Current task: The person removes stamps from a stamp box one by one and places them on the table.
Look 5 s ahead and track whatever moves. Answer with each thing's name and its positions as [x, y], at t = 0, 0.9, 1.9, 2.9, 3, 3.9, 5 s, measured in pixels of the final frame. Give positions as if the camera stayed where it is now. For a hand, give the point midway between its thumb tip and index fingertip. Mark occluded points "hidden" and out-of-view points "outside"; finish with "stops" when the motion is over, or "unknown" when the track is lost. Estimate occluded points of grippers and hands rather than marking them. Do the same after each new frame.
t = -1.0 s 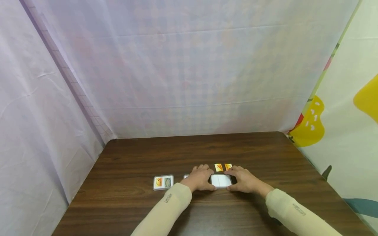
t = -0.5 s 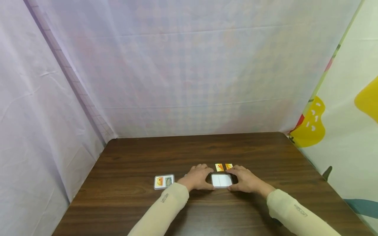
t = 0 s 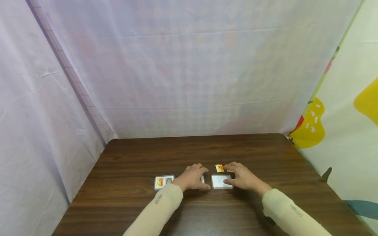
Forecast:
clear plastic box lid: [203, 179] [203, 179] [185, 179] stops
white stamp box base: [203, 180] [203, 180] [185, 180] stops
left hand: [214, 177] [201, 175] [193, 178] stops
right hand: [228, 173] [219, 170] [204, 177] stops

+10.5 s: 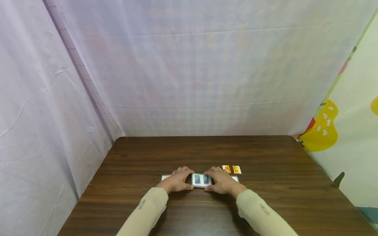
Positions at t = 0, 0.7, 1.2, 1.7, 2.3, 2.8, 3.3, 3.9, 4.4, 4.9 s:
clear plastic box lid: [201, 180] [201, 180] [202, 181] [202, 181] [202, 182] [201, 182] [202, 181] [208, 180] [225, 174] [250, 179]
right hand: [209, 179] [209, 179] [209, 179] [209, 180] [209, 180] [209, 180] [209, 179] [217, 176] [233, 172] [256, 177]

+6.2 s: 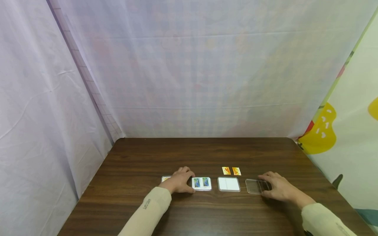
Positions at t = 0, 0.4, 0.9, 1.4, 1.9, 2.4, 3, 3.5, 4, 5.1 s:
blue-green stamp: [206, 182] [206, 182] [206, 182] [206, 182] [206, 182] [206, 182] [206, 182] [206, 182] [206, 180] [206, 170]
right hand: [262, 184] [255, 178] [239, 173] [225, 170] [217, 173] [213, 175] [212, 176] [213, 177] [213, 175] [214, 166]

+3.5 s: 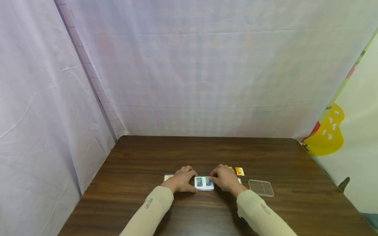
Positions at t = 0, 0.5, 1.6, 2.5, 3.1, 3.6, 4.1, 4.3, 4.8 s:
blue-green stamp: [209, 182] [209, 180] [208, 170] stops
right hand: [215, 177] [215, 175] [216, 166] [216, 163] [215, 163] [209, 171] [207, 175] stops

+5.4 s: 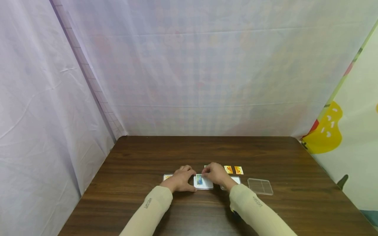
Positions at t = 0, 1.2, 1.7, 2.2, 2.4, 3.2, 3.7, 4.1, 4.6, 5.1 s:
blue-green stamp: [200, 179] [200, 168] stops
right hand: [208, 174] [208, 162] [208, 160] [212, 160] [215, 160] [235, 166] [256, 176] [268, 182] [268, 184] [267, 185]

